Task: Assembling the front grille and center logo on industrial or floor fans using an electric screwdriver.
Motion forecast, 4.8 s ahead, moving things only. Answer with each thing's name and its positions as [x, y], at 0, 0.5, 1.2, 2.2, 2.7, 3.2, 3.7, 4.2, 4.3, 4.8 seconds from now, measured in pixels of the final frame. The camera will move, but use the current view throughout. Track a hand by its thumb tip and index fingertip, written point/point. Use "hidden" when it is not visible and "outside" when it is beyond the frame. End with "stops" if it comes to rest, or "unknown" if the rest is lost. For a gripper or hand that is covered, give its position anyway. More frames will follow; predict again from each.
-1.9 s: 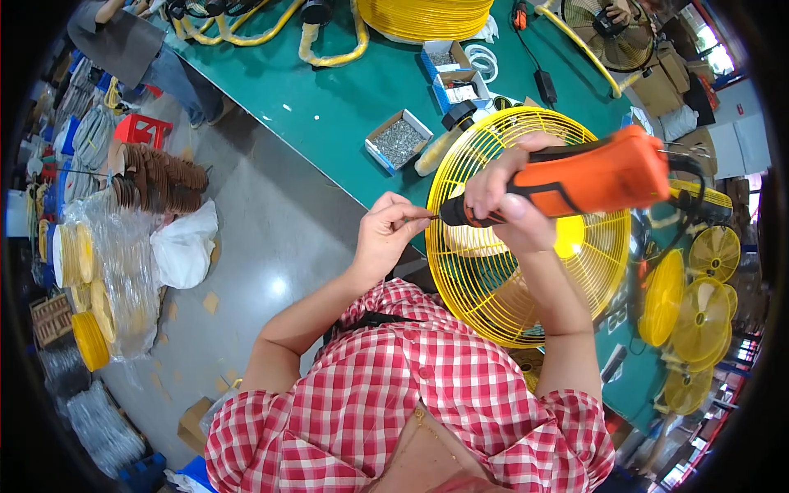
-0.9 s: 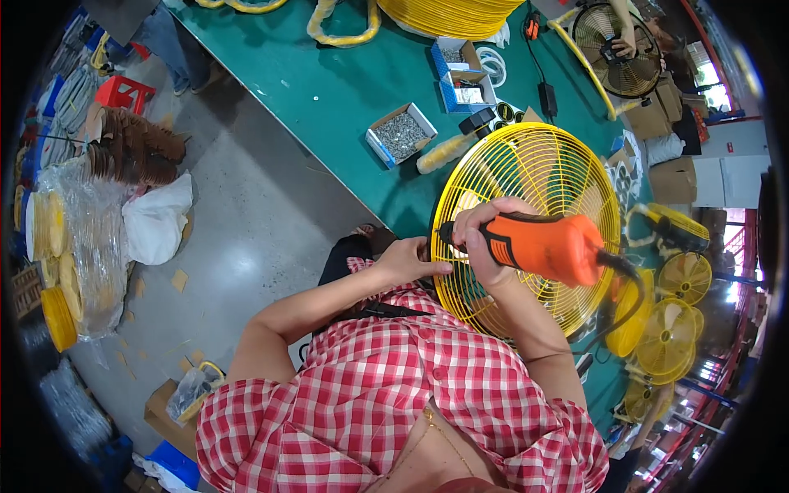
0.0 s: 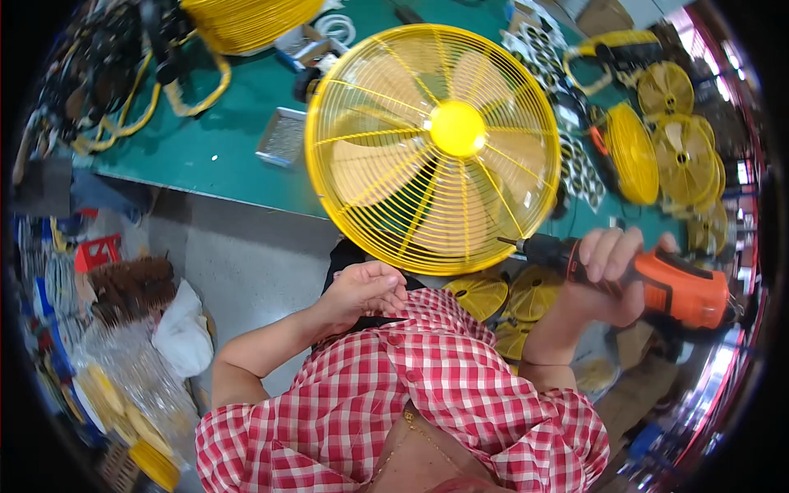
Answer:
orange electric screwdriver: [635, 277] [599, 332] [587, 328] [537, 293] [484, 332] [631, 313] [648, 305] [652, 264] [650, 241] [617, 182]
small metal screw: hidden [458, 288] [456, 287] [444, 253] hidden hidden hidden hidden hidden hidden
small metal screw: hidden hidden hidden hidden hidden [473, 255] [491, 245] [523, 195] [528, 177] hidden
left hand: [392, 276]/[401, 282] [448, 279]/[455, 282] [450, 275]/[455, 284] [425, 260]/[434, 259] [420, 263]/[428, 257] [461, 253]/[464, 261] [482, 237]/[490, 239] [504, 188]/[524, 187] [503, 168]/[527, 175] [484, 166]/[514, 163]
right hand: [639, 287]/[668, 222] [584, 352]/[630, 298] [564, 349]/[610, 303] [470, 291]/[512, 250] [452, 293]/[454, 259] [629, 329]/[662, 276] [635, 324]/[669, 269] [647, 257]/[674, 223] [633, 219]/[661, 193] [569, 155]/[594, 135]

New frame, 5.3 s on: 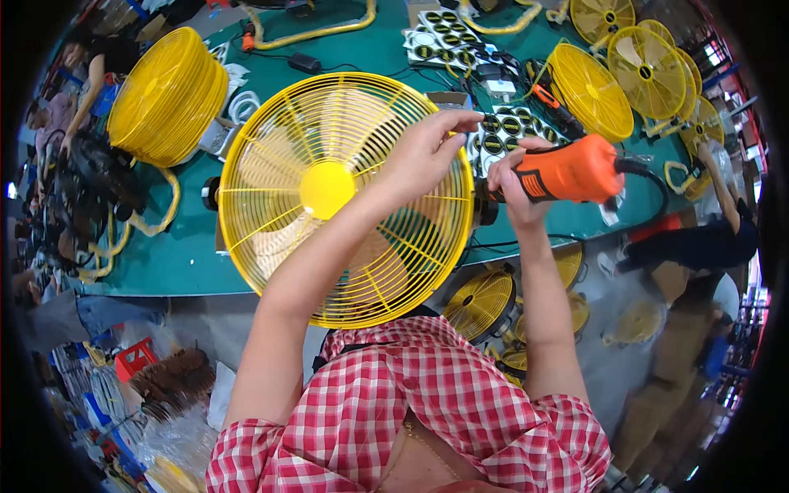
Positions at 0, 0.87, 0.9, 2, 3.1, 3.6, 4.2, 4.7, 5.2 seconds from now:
orange electric screwdriver: [561, 173] [624, 204] [625, 206] [689, 174] [590, 70] [562, 54] [583, 91] [521, 147] [591, 98]
small metal screw: hidden hidden hidden [500, 177] [481, 102] hidden hidden hidden hidden
left hand: [460, 141]/[473, 117] [272, 224]/[265, 225] [272, 226]/[265, 226] [496, 183]/[497, 172] [465, 100]/[485, 103] [469, 87]/[446, 100] [469, 67]/[462, 68] [366, 174]/[367, 158] [444, 122]/[448, 110]
right hand: [503, 176]/[525, 142] [595, 193]/[615, 167] [596, 193]/[615, 167] [690, 200]/[688, 126] [552, 70]/[563, 43] [518, 68]/[526, 36] [563, 87]/[570, 81] [521, 171]/[531, 162] [580, 95]/[583, 88]

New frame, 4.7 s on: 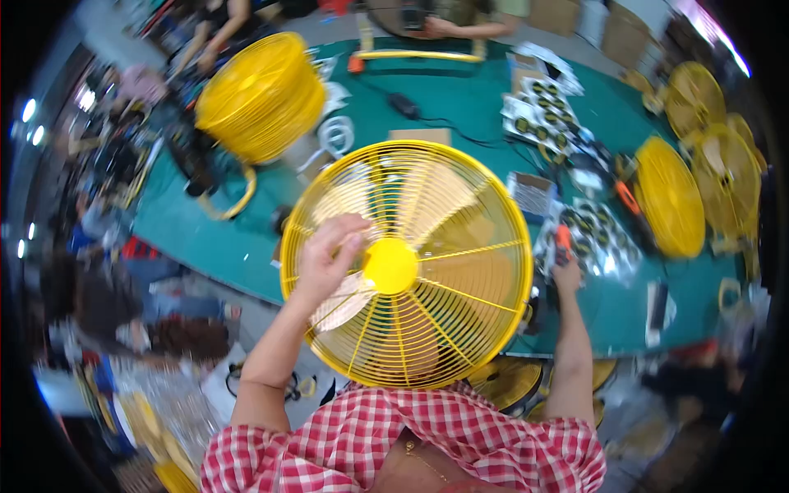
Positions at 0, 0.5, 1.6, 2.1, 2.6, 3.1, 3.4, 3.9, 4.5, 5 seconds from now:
orange electric screwdriver: [563, 242] [623, 205] [604, 173] [580, 176] [575, 146] [578, 143] [563, 144] [577, 162] [658, 269] [660, 325]
left hand: [364, 238]/[370, 225] [436, 211]/[445, 200] [501, 185]/[494, 188] [503, 187]/[493, 193] [505, 184]/[500, 190] [508, 194]/[512, 192] [502, 191]/[508, 195] [503, 193]/[507, 196] [519, 198]/[520, 194] [516, 196]/[519, 187]
right hand: [556, 266]/[570, 259] [609, 201]/[618, 192] [564, 166]/[584, 138] [518, 185]/[532, 151] [526, 159]/[542, 129] [604, 155]/[564, 113] [548, 152]/[544, 114] [533, 161]/[548, 139] [670, 281]/[672, 221] [681, 341]/[687, 285]

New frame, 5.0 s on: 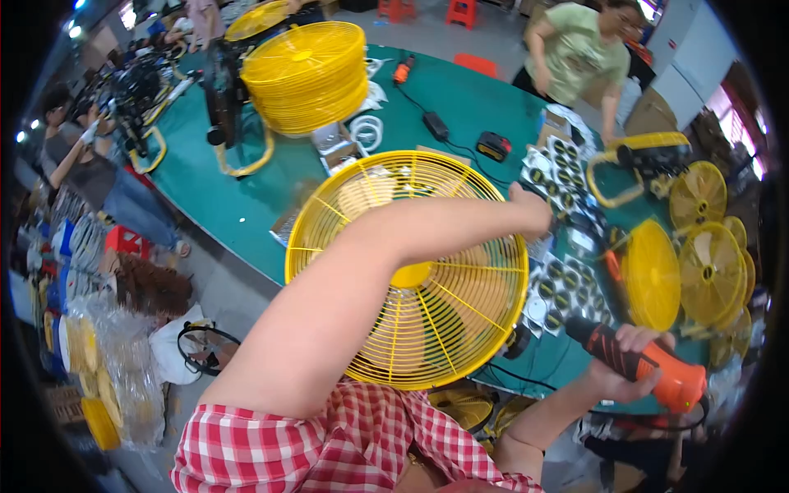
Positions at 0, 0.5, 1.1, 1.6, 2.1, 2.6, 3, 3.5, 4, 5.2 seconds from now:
orange electric screwdriver: [641, 361] [637, 326] [603, 240] [603, 229] [594, 204] [650, 284] [650, 342] [623, 356] [580, 371] [639, 343]
left hand: [524, 235]/[528, 227] [511, 225]/[509, 217] [513, 226]/[510, 224] [517, 227]/[511, 223] [513, 225]/[509, 219] [518, 237]/[519, 222] [529, 224]/[524, 215] [255, 234]/[259, 225] [335, 151]/[336, 151] [373, 122]/[381, 117]
right hand: [659, 375]/[667, 331] [644, 328]/[654, 295] [593, 229]/[602, 210] [581, 216]/[592, 199] [569, 198]/[576, 184] [664, 287]/[665, 252] [681, 368]/[680, 313] [673, 369]/[653, 319] [625, 395]/[632, 342] [666, 360]/[678, 322]

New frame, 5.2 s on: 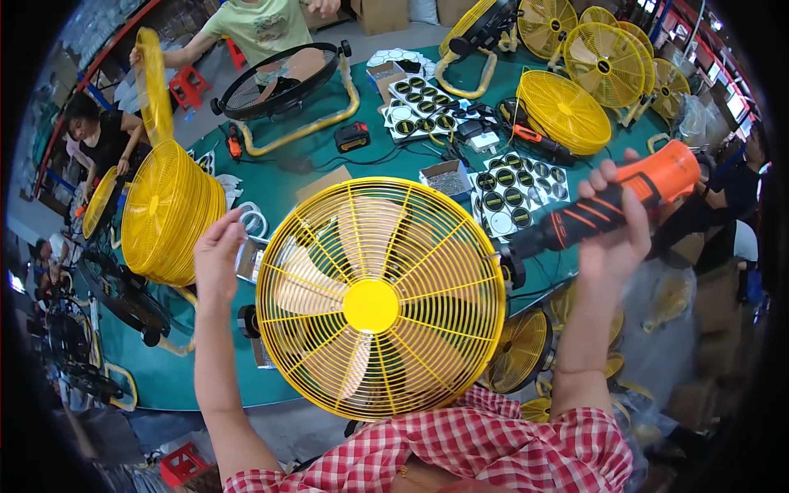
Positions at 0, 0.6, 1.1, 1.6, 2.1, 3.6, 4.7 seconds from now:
orange electric screwdriver: [610, 201] [622, 190] [604, 154] [486, 112] [437, 126] hidden hidden
yellow floor fan with grille: [381, 298] [381, 298] [381, 298] [381, 298] [381, 298] [381, 299] [413, 270]
small metal screw: [243, 212] [452, 241] [456, 198] hidden hidden hidden hidden
left hand: [237, 226]/[240, 215] [443, 244]/[448, 236] [438, 203]/[449, 193] [396, 196]/[426, 194] [404, 193]/[403, 183] [309, 383]/[281, 371] [284, 246]/[284, 240]
right hand: [647, 197]/[629, 152] [642, 197]/[620, 135] [609, 155]/[590, 107] [455, 138]/[456, 106] [421, 170]/[414, 130] [490, 197]/[488, 188] [450, 243]/[464, 213]

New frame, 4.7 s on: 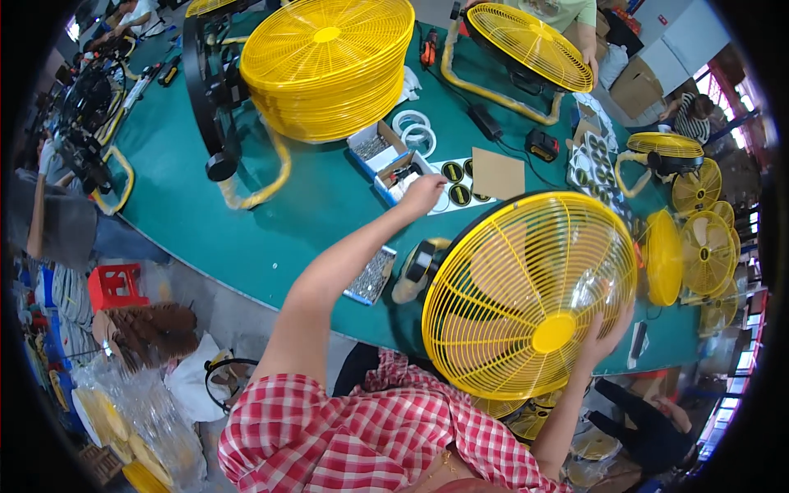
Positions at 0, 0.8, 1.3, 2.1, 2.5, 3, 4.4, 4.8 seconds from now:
white sheet of round logo stickers: [454, 185] [449, 226] [477, 138] [326, 278] [322, 193] [336, 218] stops
round black logo sticker: hidden hidden hidden [331, 274] [482, 199] [548, 300] [518, 378] [532, 362]
left hand: [439, 187]/[441, 182] [451, 226]/[462, 199] [457, 141]/[460, 135] [330, 273]/[331, 273] [283, 196]/[284, 196] [316, 202]/[309, 202] [509, 380]/[506, 369] [515, 362]/[511, 360]
right hand: [603, 313]/[623, 302] [600, 322]/[623, 310] [600, 318]/[621, 307] [344, 285]/[345, 272] [510, 216]/[502, 212] [565, 317]/[567, 313] [534, 383]/[532, 382] [547, 369]/[542, 367]

